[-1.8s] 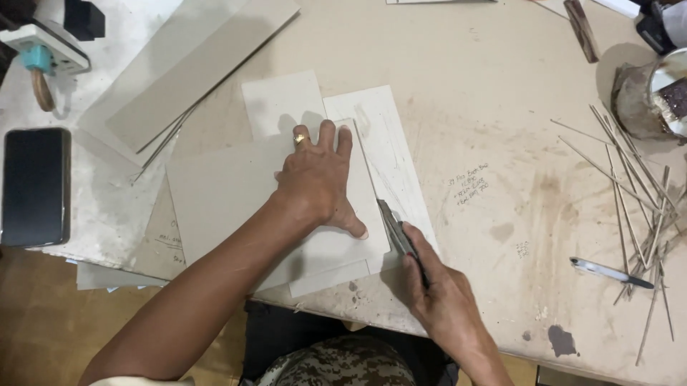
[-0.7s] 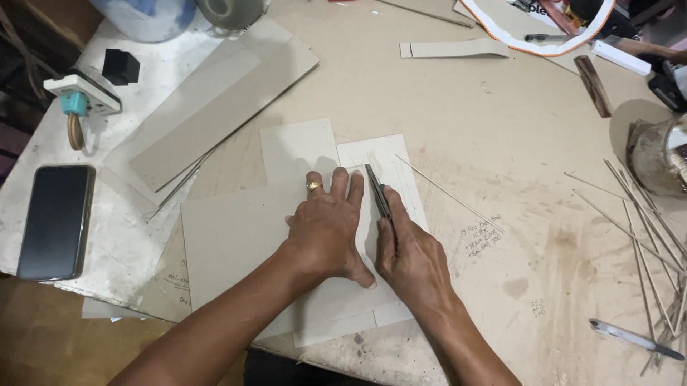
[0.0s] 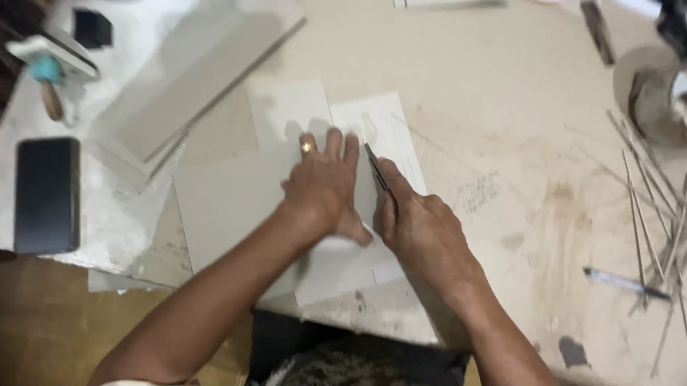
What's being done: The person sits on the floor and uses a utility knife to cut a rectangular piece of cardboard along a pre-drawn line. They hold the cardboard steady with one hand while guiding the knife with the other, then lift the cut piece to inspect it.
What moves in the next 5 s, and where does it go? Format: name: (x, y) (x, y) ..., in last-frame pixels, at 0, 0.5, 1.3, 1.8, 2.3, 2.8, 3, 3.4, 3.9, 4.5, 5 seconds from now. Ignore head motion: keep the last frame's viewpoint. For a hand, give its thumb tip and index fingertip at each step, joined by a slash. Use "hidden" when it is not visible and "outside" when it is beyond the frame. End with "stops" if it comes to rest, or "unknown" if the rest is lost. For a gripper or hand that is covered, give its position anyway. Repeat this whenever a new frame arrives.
utility knife: (378, 175) (408, 279) (410, 190) (377, 159) (373, 159) (407, 278) (411, 297) (420, 222) (374, 164) (374, 169) (410, 292)
right hand: (389, 197)/(384, 165) (416, 326)/(416, 272) (413, 227)/(422, 183) (387, 191)/(387, 156) (383, 180)/(382, 151) (417, 325)/(416, 268) (424, 355)/(423, 295) (424, 270)/(434, 220) (386, 197)/(385, 161) (384, 191)/(380, 160) (419, 351)/(422, 293)

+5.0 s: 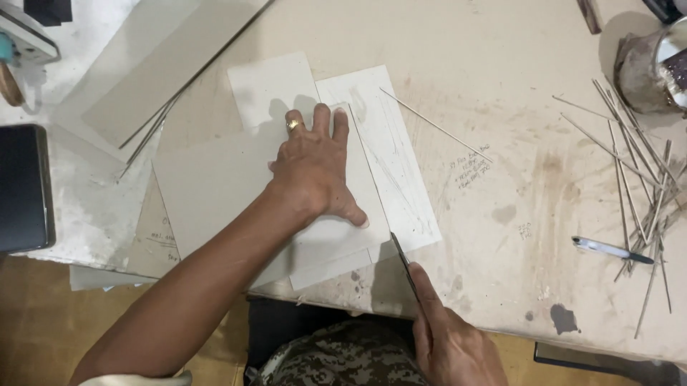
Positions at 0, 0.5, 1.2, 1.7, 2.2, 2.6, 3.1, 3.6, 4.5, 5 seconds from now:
utility knife: (405, 264) (459, 249) (562, 202) (540, 214) (559, 210) (540, 239) stops
large cardboard sheet: (266, 195) (267, 196) (270, 199) (268, 213) (268, 213) (268, 213) (274, 214) (293, 250) (440, 189) (476, 162)
large cardboard sheet: hidden hidden hidden hidden hidden hidden hidden (262, 170) (221, 247) (105, 315)
right hand: (415, 320)/(417, 264) (463, 285)/(472, 245) (548, 219)/(574, 191) (533, 224)/(552, 202) (518, 208)/(535, 192) (461, 239)/(453, 223) (385, 249)/(392, 214) (411, 279)/(430, 243) (526, 271)/(530, 258) (604, 226)/(602, 187)

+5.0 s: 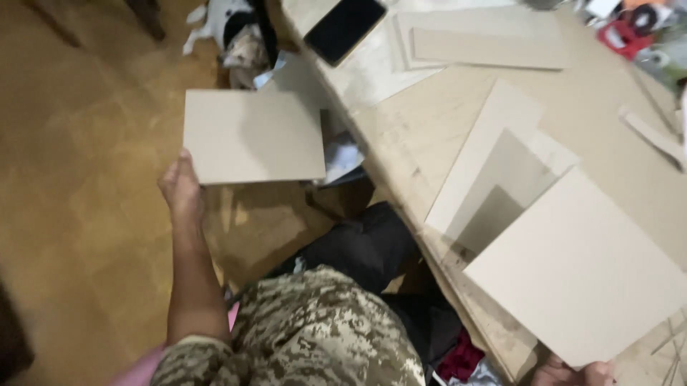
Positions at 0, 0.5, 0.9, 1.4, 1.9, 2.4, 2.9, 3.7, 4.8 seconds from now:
large cardboard sheet: (580, 268) (561, 259) (528, 275) (520, 272) (537, 278) (681, 270) (580, 227) (576, 218) (581, 213)
large cardboard sheet: (254, 136) (304, 116) stops
wide cardboard strip: (467, 27) (467, 27) (467, 27) (495, 9) outside outside hidden hidden hidden
left hand: (187, 150)/(197, 158) (274, 96)/(254, 64) (444, 68)/outside (439, 72)/outside outside (562, 167)/(564, 162) (505, 197)/(489, 160) (498, 207)/(481, 161) (508, 208)/(488, 163)
right hand: (649, 381)/(665, 355) outside (584, 357)/(591, 341) (583, 352)/(586, 342) (604, 360)/(604, 335) outside (649, 272)/(670, 253) (683, 240)/outside outside

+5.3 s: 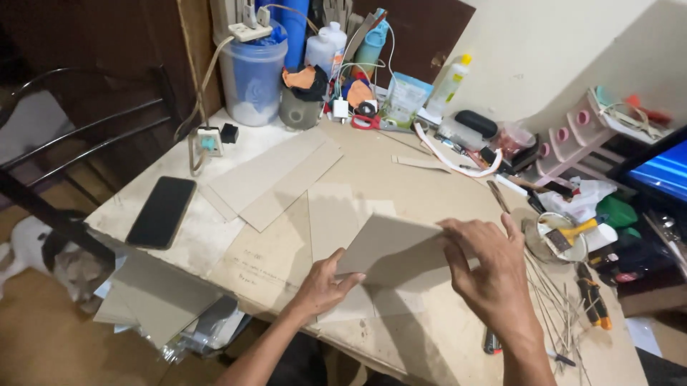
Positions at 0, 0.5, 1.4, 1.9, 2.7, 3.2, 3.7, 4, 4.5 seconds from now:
large cardboard sheet: (399, 252) (400, 227) (504, 329) (519, 349) (516, 353) (502, 341) (502, 344) (500, 346) (464, 269)
wide cardboard strip: hidden (427, 211) hidden hidden hidden hidden hidden hidden (487, 237)
left hand: (363, 275)/(346, 249) (342, 200)/(337, 204) (427, 320)/(431, 321) (464, 345)/(459, 324) (467, 348)/(462, 310) (458, 354)/(454, 326) (450, 352)/(448, 333) (443, 356)/(447, 334) (402, 266)/(398, 275)
right hand: (442, 246)/(440, 228) (452, 301)/(459, 300) (576, 339)/(620, 333) (564, 355)/(580, 315) (572, 360)/(578, 331) (548, 343)/(552, 301) (556, 341)/(547, 319) (549, 348)/(547, 318) (531, 355)/(544, 343)

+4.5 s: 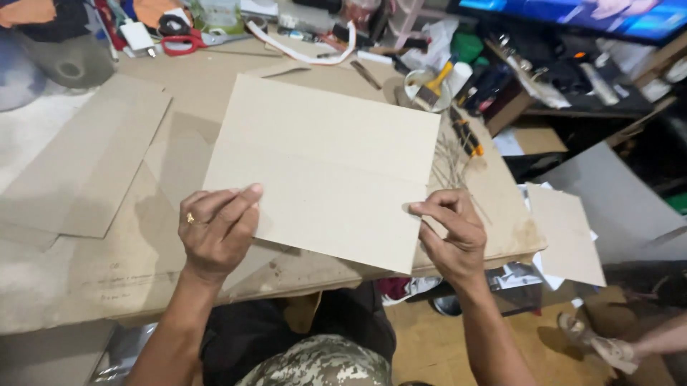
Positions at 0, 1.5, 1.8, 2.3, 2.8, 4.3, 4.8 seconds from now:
large cardboard sheet: (322, 172) (334, 166) (331, 168) (329, 169) (286, 179) (288, 184) (244, 213)
wide cardboard strip: (331, 127) (368, 123) (364, 127) (347, 130) (287, 140) (286, 148) (240, 173)
left hand: (258, 199)/(259, 210) (258, 229)/(230, 193) (257, 234)/(240, 203) (249, 230)/(228, 198) (209, 233)/(180, 196) (217, 239)/(188, 205) (167, 281)/(138, 250)
right hand: (410, 219)/(414, 204) (403, 222)/(396, 197) (400, 220)/(393, 199) (406, 210)/(404, 224) (388, 218)/(363, 210) (383, 227)/(360, 217) unknown

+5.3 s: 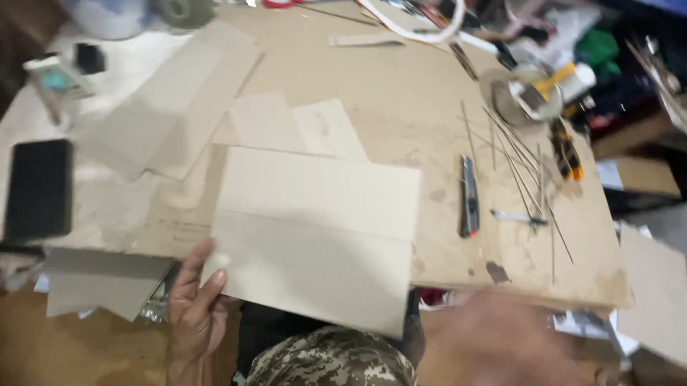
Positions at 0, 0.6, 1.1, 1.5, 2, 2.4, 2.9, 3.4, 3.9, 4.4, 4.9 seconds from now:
large cardboard sheet: (315, 238) (401, 230) (329, 227) (338, 235) (353, 227) (448, 180) (439, 189) stops
wide cardboard strip: (320, 194) hidden hidden hidden hidden (338, 189) (305, 136) stops
narrow cardboard strip: (206, 109) (206, 109) (206, 109) (206, 109) (206, 109) (206, 109) (220, 89) (273, 106) (326, 149) stops
left hand: (221, 278)/(209, 242) (299, 289)/(342, 303) (286, 281)/(296, 310) (279, 280)/(287, 305) (286, 248)/(310, 259) (285, 232)/(275, 194) (215, 150)/(174, 116) (246, 135)/(241, 122) (250, 181)/(238, 161) (104, 182)/(32, 148) (81, 174)/(5, 144)
right hand: (561, 233)/(563, 195) (455, 226)/(449, 213) unknown

